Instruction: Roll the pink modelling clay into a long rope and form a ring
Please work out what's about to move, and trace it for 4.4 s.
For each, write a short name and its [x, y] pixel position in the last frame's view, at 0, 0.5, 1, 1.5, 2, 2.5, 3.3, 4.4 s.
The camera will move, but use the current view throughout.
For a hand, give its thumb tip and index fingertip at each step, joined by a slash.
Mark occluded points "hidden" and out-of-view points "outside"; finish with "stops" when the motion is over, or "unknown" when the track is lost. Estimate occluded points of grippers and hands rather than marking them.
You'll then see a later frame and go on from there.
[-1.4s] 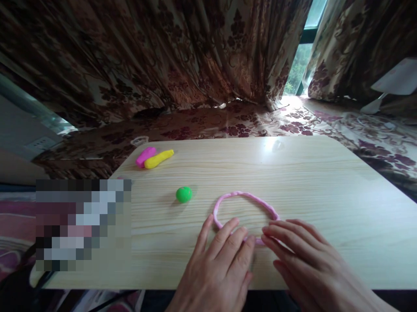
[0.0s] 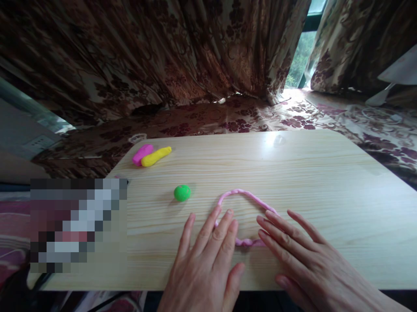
left hand: [242, 261]/[243, 225] [246, 274]/[247, 248] [253, 269]/[252, 245] [254, 276]/[252, 246] [250, 271]/[250, 237] [242, 265]/[252, 254] [261, 304]/[259, 258] [257, 302]/[256, 259]
right hand: [277, 268]/[256, 236] [266, 287]/[252, 246] [271, 272]/[259, 253] [272, 281]/[258, 249] [271, 283]/[258, 243] [271, 218]/[251, 210] [285, 286]/[268, 258] [280, 303]/[264, 261]

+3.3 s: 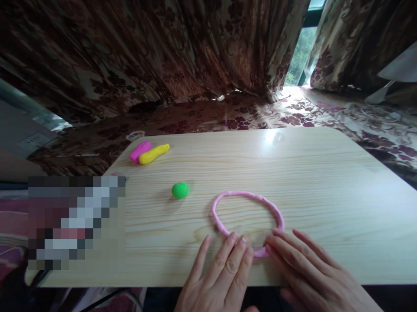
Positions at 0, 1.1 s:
right hand: [283, 279]/[266, 253] [278, 295]/[262, 255]

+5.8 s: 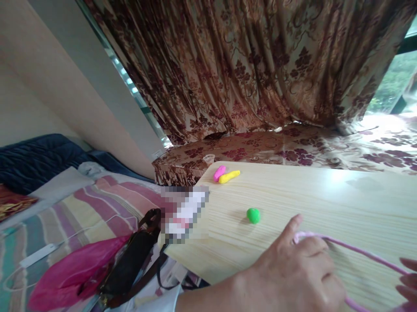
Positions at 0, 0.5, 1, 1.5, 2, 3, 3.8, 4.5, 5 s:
pink modelling clay ring: [362, 251] [338, 247] [343, 254] [332, 242] [327, 242] [330, 243] [341, 247] [334, 246] [336, 255]
left hand: [331, 282]/[324, 288] [321, 304]/[335, 284] outside/[340, 303] [322, 288]/[328, 295] [310, 297]/[324, 277] outside/[339, 307] [301, 277]/[318, 270] outside/[339, 311] outside/[339, 309]

